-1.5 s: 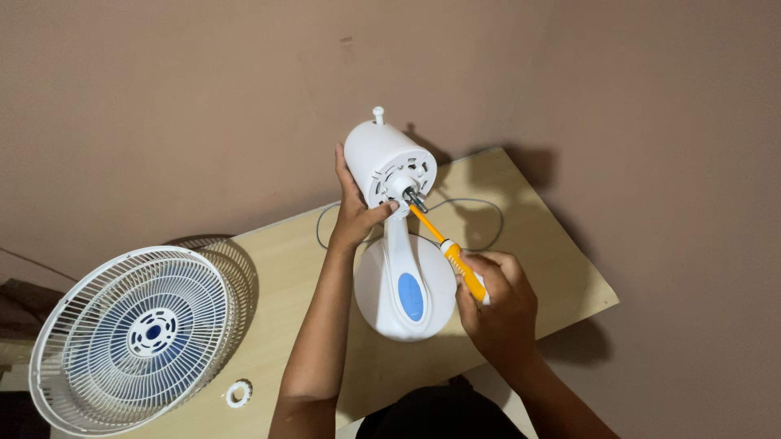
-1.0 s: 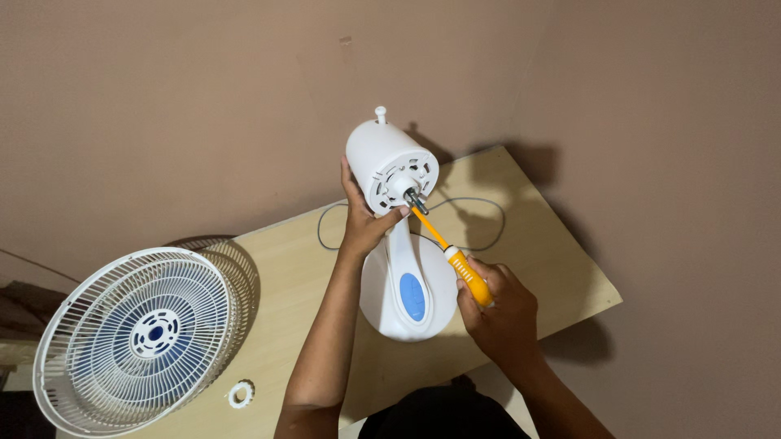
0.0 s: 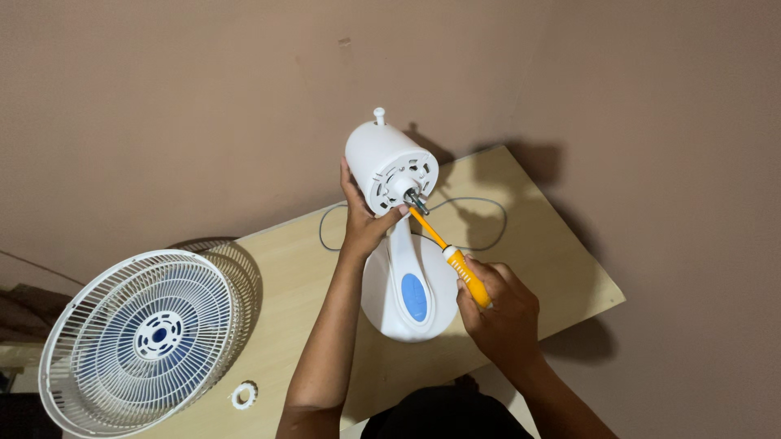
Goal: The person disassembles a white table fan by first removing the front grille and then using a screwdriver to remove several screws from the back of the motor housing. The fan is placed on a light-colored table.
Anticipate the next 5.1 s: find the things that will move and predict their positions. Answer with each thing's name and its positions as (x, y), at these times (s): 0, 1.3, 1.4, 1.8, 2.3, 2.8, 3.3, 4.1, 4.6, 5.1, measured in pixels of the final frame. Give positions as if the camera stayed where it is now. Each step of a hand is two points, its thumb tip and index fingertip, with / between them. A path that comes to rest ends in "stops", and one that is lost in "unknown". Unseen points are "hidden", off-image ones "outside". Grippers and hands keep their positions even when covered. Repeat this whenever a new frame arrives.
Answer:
orange and white screwdriver handle: (467, 276) (437, 309) (439, 336) (441, 335) (444, 334) (446, 333) (478, 282) (449, 308) (446, 316) (442, 304)
orange screwdriver shaft: (426, 227) (399, 269) (413, 279) (398, 291) (395, 287) (372, 272) (429, 288) (429, 302) (430, 308) (418, 248)
left hand: (404, 209)/(343, 158) (401, 267)/(415, 250) (412, 276)/(430, 263) (399, 296)/(422, 282) (398, 293)/(417, 278) (370, 268)/(382, 245) (419, 299)/(429, 280) (421, 305)/(440, 264) (423, 310)/(446, 266) (407, 244)/(386, 194)
right hand: (462, 282)/(468, 258) (437, 325)/(432, 297) (435, 323)/(422, 295) (421, 317)/(413, 332) (419, 312)/(406, 329) (438, 311)/(423, 309) (465, 293)/(452, 266) (444, 317)/(435, 300) (446, 319)/(437, 302) (430, 300)/(428, 279)

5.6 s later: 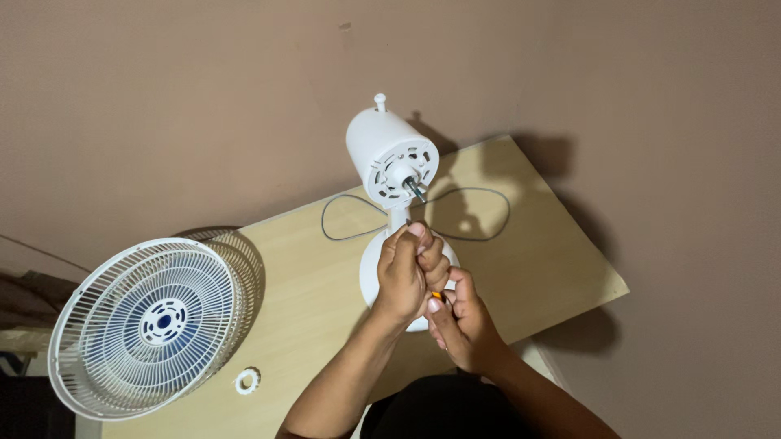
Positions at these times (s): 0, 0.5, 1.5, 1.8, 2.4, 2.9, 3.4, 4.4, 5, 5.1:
orange and white screwdriver handle: (444, 306) (451, 303) (463, 298) (473, 285) (472, 270) stops
orange screwdriver shaft: (433, 289) (413, 234) (424, 246) (429, 239) (429, 219) stops
left hand: (414, 225)/(418, 252) (420, 227)/(425, 255) (409, 222)/(431, 216) (424, 226)/(434, 216) (424, 215)/(435, 205) (421, 211)/(434, 202) (416, 205)/(432, 196) (430, 225)/(441, 216) (436, 229)/(443, 221) (438, 228)/(441, 224)
right hand: (433, 302)/(432, 273) (439, 306)/(449, 247) (457, 316)/(455, 275) (466, 293)/(468, 266) (464, 279)/(468, 251) (464, 279)/(465, 248) (461, 281)/(483, 247) (460, 282)/(481, 258) (461, 274)/(491, 248) (461, 276)/(486, 251)

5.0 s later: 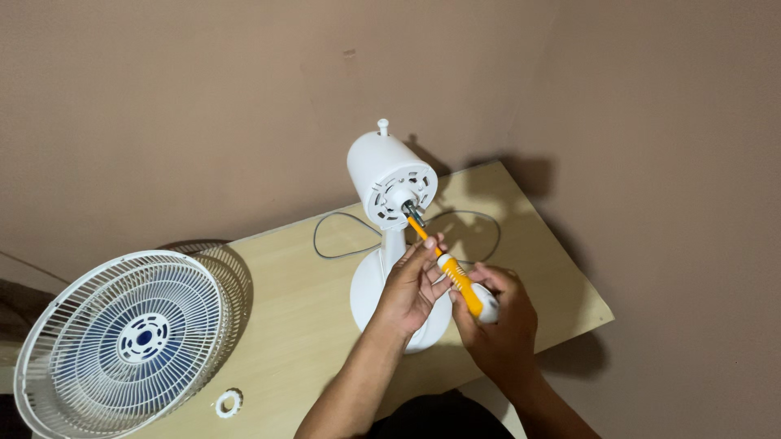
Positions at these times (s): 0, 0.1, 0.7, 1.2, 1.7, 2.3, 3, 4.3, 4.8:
orange and white screwdriver handle: (467, 288) (467, 288) (461, 288) (463, 286) (466, 285) (470, 282) (475, 282) (480, 284) (475, 272)
left hand: (429, 247)/(436, 239) (431, 245)/(434, 242) (426, 246)/(433, 241) (426, 247)/(435, 234) (430, 250)/(440, 237) (427, 246)/(436, 236) (406, 230)/(397, 215) (410, 227)/(401, 220) (411, 219)/(404, 214)
right hand: (454, 292)/(484, 267) (455, 294)/(480, 270) (459, 301)/(471, 276) (456, 293)/(474, 270) (448, 302)/(488, 261) (453, 294)/(490, 261) (469, 286)/(491, 263) (461, 292)/(498, 259) (467, 283)/(481, 257)

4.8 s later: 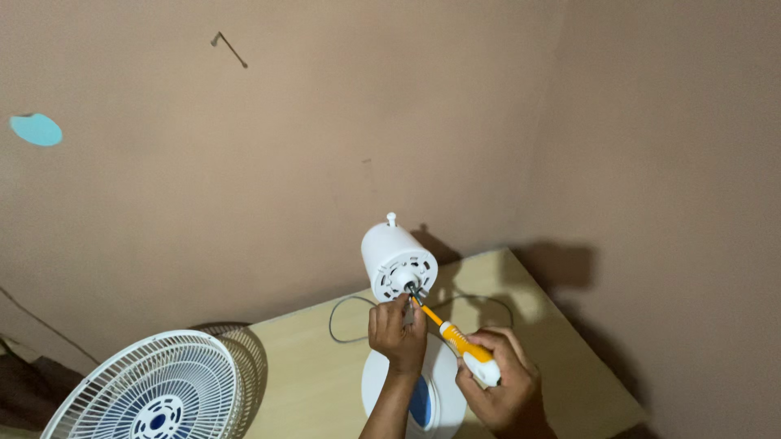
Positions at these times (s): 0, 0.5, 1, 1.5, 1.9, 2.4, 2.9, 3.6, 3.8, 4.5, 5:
orange and white screwdriver handle: (470, 352) (466, 346) (473, 351) (471, 357) (487, 371) (542, 361) (481, 365) (426, 382) (436, 381) (524, 358) (540, 341)
orange screwdriver shaft: (428, 312) (429, 309) (430, 314) (431, 316) (436, 324) (450, 327) (401, 342) (353, 366) (362, 363) (441, 339) (460, 335)
small metal screw: hidden hidden hidden hidden hidden (368, 327) (339, 373) (305, 428) outside outside outside
left hand: (413, 300)/(406, 295) (415, 299)/(407, 295) (417, 305)/(406, 298) (417, 306)/(407, 300) (419, 311)/(411, 306) (362, 330)/(366, 324) (317, 386)/(316, 382) (307, 437)/outside outside outside/(272, 437) outside
right hand: (463, 364)/(474, 338) (458, 354)/(464, 333) (461, 355)/(474, 325) (471, 373)/(467, 352) (485, 386)/(483, 365) (545, 375)/(550, 351) (489, 383)/(489, 354) (434, 392)/(431, 369) (445, 392)/(442, 368) (537, 372)/(531, 346) (558, 344)/(552, 338)

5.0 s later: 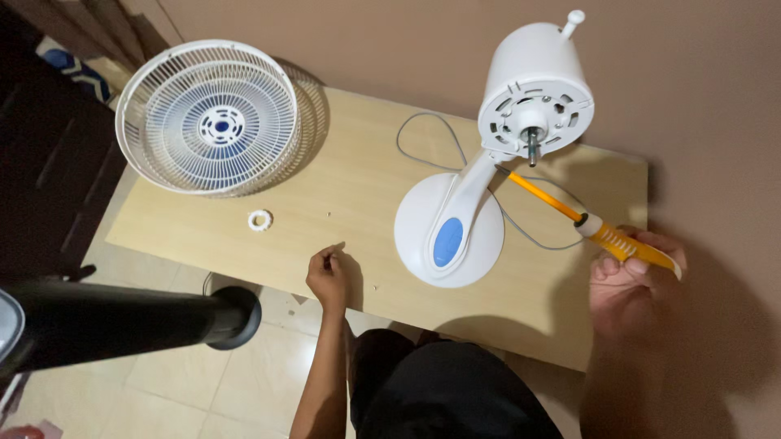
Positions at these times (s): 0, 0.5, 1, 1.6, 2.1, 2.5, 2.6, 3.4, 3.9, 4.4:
orange and white screwdriver handle: (625, 246) (647, 253) (618, 268) (609, 261) (593, 257) (592, 254) (591, 254) (596, 258) (604, 253) (608, 255)
orange screwdriver shaft: (539, 194) (561, 177) (582, 177) (585, 172) (574, 171) (569, 169) (571, 170) stops
left hand: (333, 255)/(334, 248) (409, 297)/(412, 284) (531, 200)/(538, 184) (562, 172)/(575, 158) (558, 167)/(570, 157) (559, 170)/(565, 156) (559, 172)/(565, 157) (572, 184)/(587, 174) (575, 191)/(581, 194) (577, 193)/(587, 199)
right hand: (645, 259)/(641, 252) (645, 268)/(662, 256) (600, 265)/(637, 266) (591, 258)/(631, 262) (591, 277)/(607, 248) (582, 262)/(604, 243) (573, 265)/(602, 239) (584, 268)/(638, 237) (583, 265)/(636, 237) (594, 258)/(642, 245)

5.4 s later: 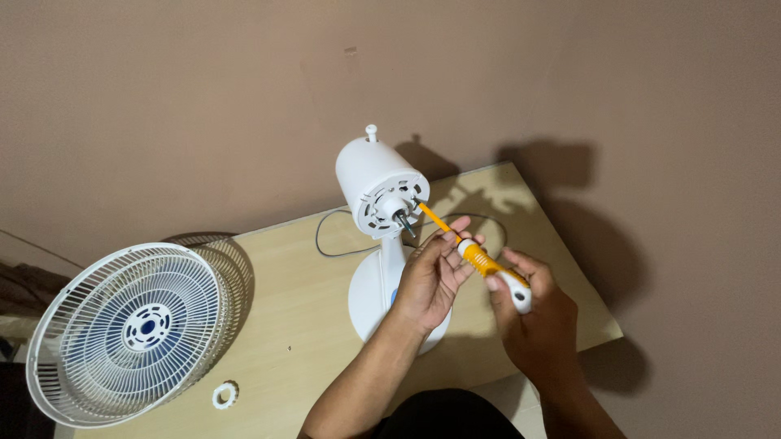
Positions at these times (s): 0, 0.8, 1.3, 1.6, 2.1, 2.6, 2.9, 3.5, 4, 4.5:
left hand: (446, 237)/(460, 228) (448, 231)/(461, 228) (449, 242)/(458, 225) (448, 241)/(452, 232) (448, 235)/(452, 236) (451, 243)/(459, 227) (434, 226)/(434, 214) (424, 218)/(420, 206) (412, 203)/(422, 201) (404, 197)/(414, 201)
right hand: (490, 280)/(507, 256) (493, 287)/(512, 264) (484, 286)/(519, 257) (478, 288)/(505, 265) (482, 288)/(508, 268) (501, 274)/(526, 255) (487, 281)/(529, 254) (489, 275)/(519, 255) stops

